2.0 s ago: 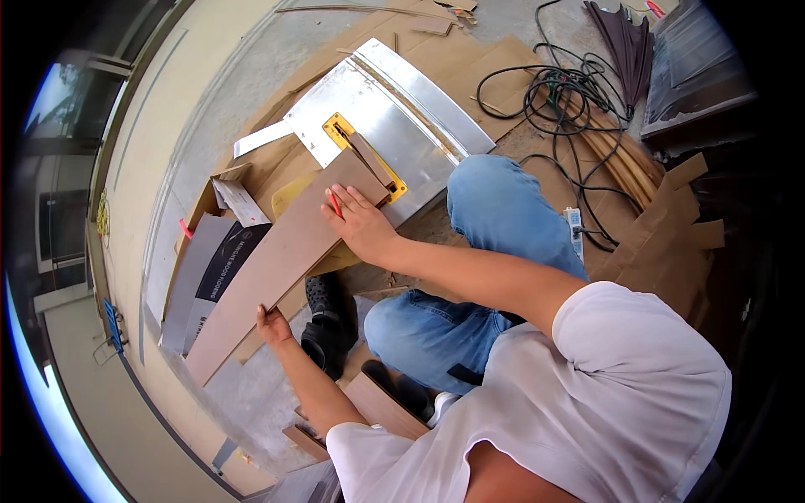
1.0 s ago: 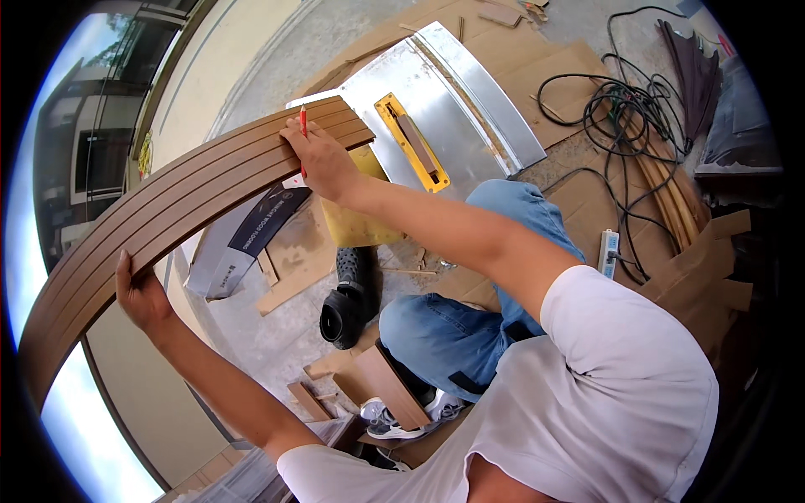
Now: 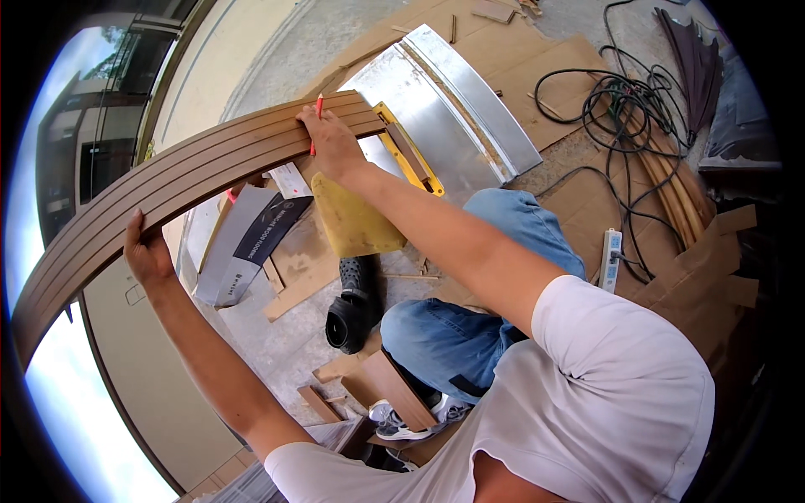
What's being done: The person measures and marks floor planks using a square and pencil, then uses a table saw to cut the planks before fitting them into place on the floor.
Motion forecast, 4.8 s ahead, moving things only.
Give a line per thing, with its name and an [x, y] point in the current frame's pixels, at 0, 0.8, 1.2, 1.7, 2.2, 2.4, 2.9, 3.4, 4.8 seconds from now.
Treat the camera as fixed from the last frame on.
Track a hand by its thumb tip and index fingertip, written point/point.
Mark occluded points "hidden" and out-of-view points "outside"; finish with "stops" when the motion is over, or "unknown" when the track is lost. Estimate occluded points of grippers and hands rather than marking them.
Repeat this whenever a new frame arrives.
long wooden floor plank: [176, 180] [190, 197] [197, 223] [205, 337] [261, 477] [217, 494] [346, 300] [377, 197] hidden
red pencil: [316, 122] [334, 147] [344, 173] [335, 111] hidden hidden hidden hidden hidden
left hand: [136, 215]/[139, 204] [142, 235]/[147, 223] [150, 262]/[154, 249] [133, 404]/[129, 393] outside outside [336, 285]/[277, 273] [355, 405]/[349, 410] outside/[586, 406]
right hand: [318, 136]/[303, 115] [331, 165]/[324, 131] [342, 189]/[334, 154] [329, 146]/[328, 127] [384, 35]/[406, 26] [346, 38]/[356, 41] [278, 121]/[278, 115] outside unknown

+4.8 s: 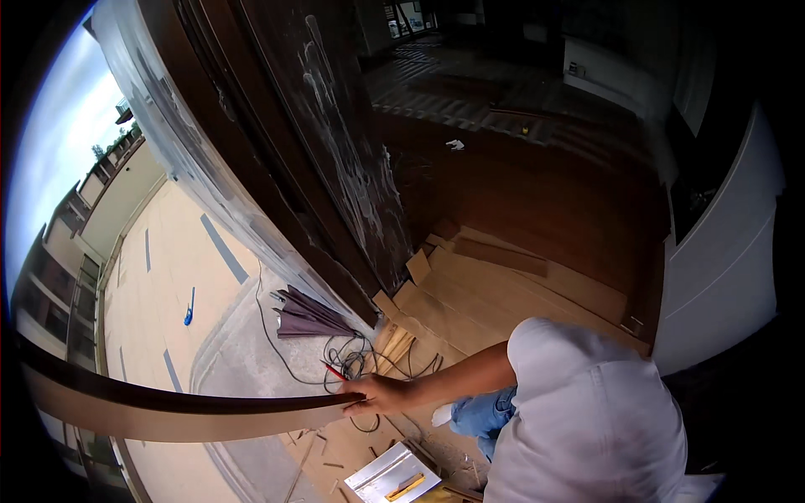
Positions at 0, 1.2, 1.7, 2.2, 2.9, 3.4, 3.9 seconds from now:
long wooden floor plank: [189, 417] [577, 222] [551, 219] [538, 185] [486, 135] [466, 112] [431, 97]
short wooden floor plank: hidden [512, 283] [478, 238] [460, 195] [435, 140] [402, 116] [382, 94]
left hand: [434, 458]/[427, 461] [510, 232]/[509, 252] [466, 235]/[475, 254] [449, 191]/[457, 209] [431, 147]/[442, 157] [395, 119]/[403, 126] [378, 106]/[387, 110]
right hand: [349, 415]/[345, 403] [588, 216]/[586, 230] [572, 228]/[568, 241] [545, 181]/[543, 191] [501, 133]/[501, 139] [473, 113]/[470, 116] [431, 94]/[431, 98]

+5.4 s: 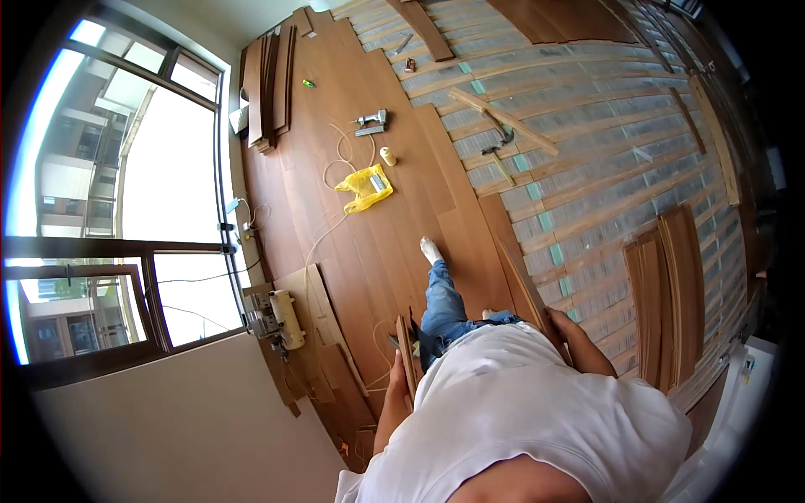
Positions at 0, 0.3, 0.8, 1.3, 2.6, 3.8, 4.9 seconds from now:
long wooden floor plank: [535, 302] [516, 245] [496, 157] [455, 48] [380, 23] [370, 27] [404, 36]
short wooden floor plank: [406, 356] [385, 289] [333, 200] [350, 119] [295, 30] outside [342, 18]
left hand: [396, 349]/[412, 355] [376, 275]/[395, 283] [333, 180]/[343, 194] [343, 116]/[355, 126] [289, 24]/[293, 39] outside [350, 17]/[350, 19]
right hand: [544, 305]/[539, 318] [538, 257]/[535, 274] [505, 133]/[508, 156] [458, 33]/[473, 36] [377, 9]/[380, 21] [378, 17]/[380, 22] [399, 34]/[401, 37]

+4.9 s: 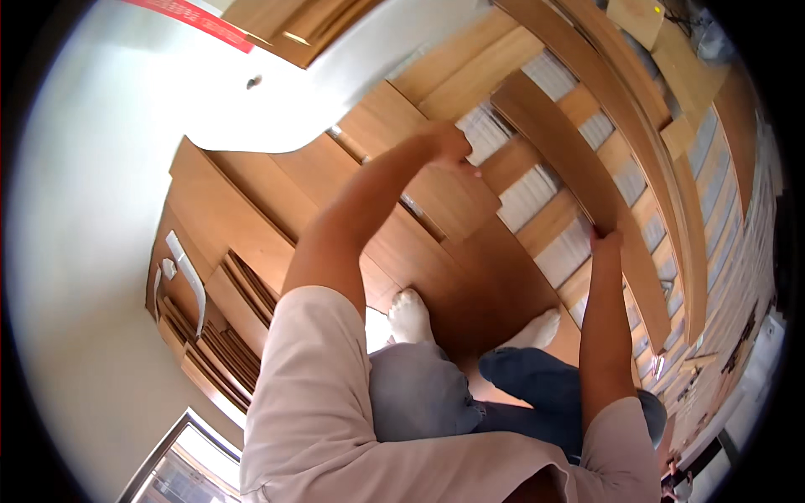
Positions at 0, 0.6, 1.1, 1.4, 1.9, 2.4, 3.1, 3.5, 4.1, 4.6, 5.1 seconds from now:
red pencil: hidden [540, 180] [509, 163] [512, 175] [516, 173] [498, 156] [485, 165] stops
short wooden floor plank: [419, 163] [405, 158] [405, 161] [409, 163] [407, 158] [399, 159] stops
left hand: [480, 177]/[452, 159] [464, 166]/[436, 148] [462, 171]/[438, 153] [464, 175]/[448, 158] [417, 182]/[411, 152] [390, 187]/[388, 162] [385, 188]/[385, 165] stops
right hand: [617, 223]/[610, 217] [509, 182]/[515, 176] [476, 188]/[481, 179] [482, 194]/[485, 185] [487, 194]/[488, 184] [464, 177]/[471, 166] [454, 176]/[462, 160] stops

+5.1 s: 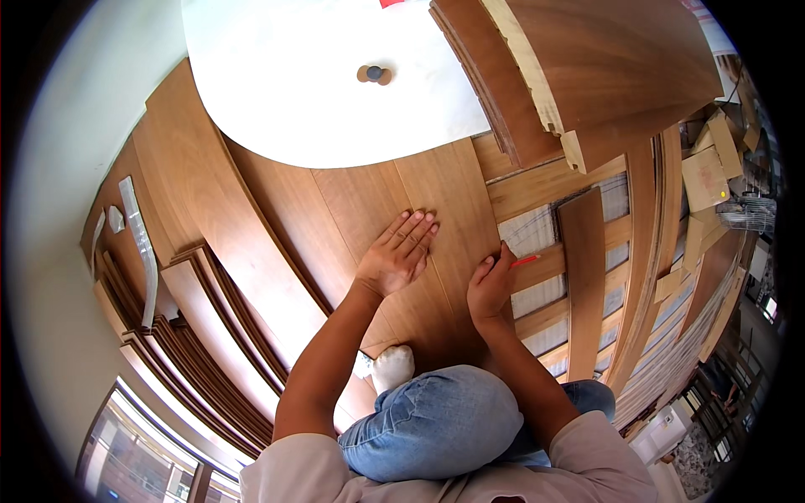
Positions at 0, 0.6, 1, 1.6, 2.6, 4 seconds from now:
red pencil: [525, 260] [520, 260] [549, 250] [540, 264] [497, 232] [495, 242]
left hand: [423, 248]/[433, 224] [418, 244]/[431, 223] [414, 232]/[430, 215] [415, 233]/[431, 216] [397, 182]/[403, 158] [395, 193]/[399, 168]
right hand: [490, 258]/[505, 242] [488, 255]/[500, 241] [522, 243]/[521, 233] [502, 267]/[511, 253] [438, 255]/[493, 214] [434, 262]/[489, 220]

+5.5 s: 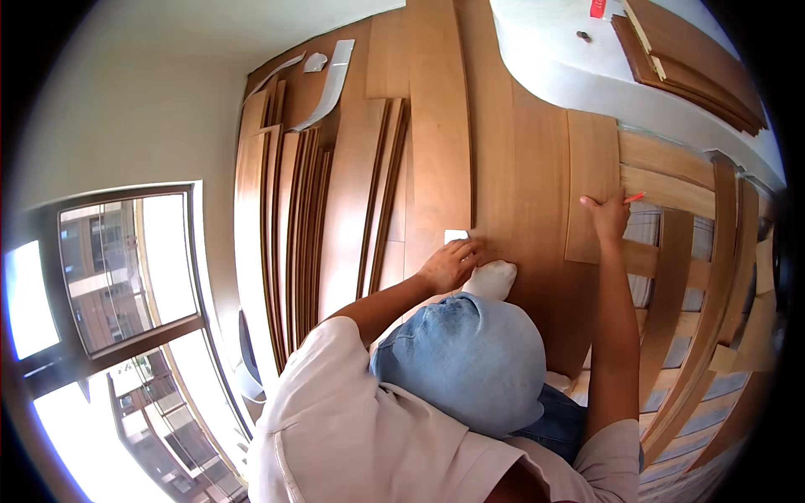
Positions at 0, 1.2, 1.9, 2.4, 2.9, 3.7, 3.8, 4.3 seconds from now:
red pencil: [633, 197] [704, 286] [687, 444] [659, 390] [640, 382] [680, 370] hidden hidden
short wooden floor plank: [592, 186] [651, 316] [624, 492] [650, 380] [637, 363] [651, 416] stops
wooden plank offcut: [692, 53] [692, 53] [692, 53] [705, 57] [690, 48] [670, 226] [649, 244] [613, 269]
left hand: [471, 269]/[481, 256] [397, 308]/[398, 305] [468, 223]/[476, 209] [680, 53]/[678, 20] [689, 81]/[691, 25] [637, 236]/[703, 250] [616, 253]/[681, 271] [590, 355]/[633, 338]
right hand: [584, 198]/[621, 187] [673, 271]/[675, 271] [675, 420]/[674, 418] [654, 366]/[648, 369] [629, 363]/[627, 369] [678, 360]/[678, 342] [682, 364]/[683, 339] [626, 356]/[627, 340]

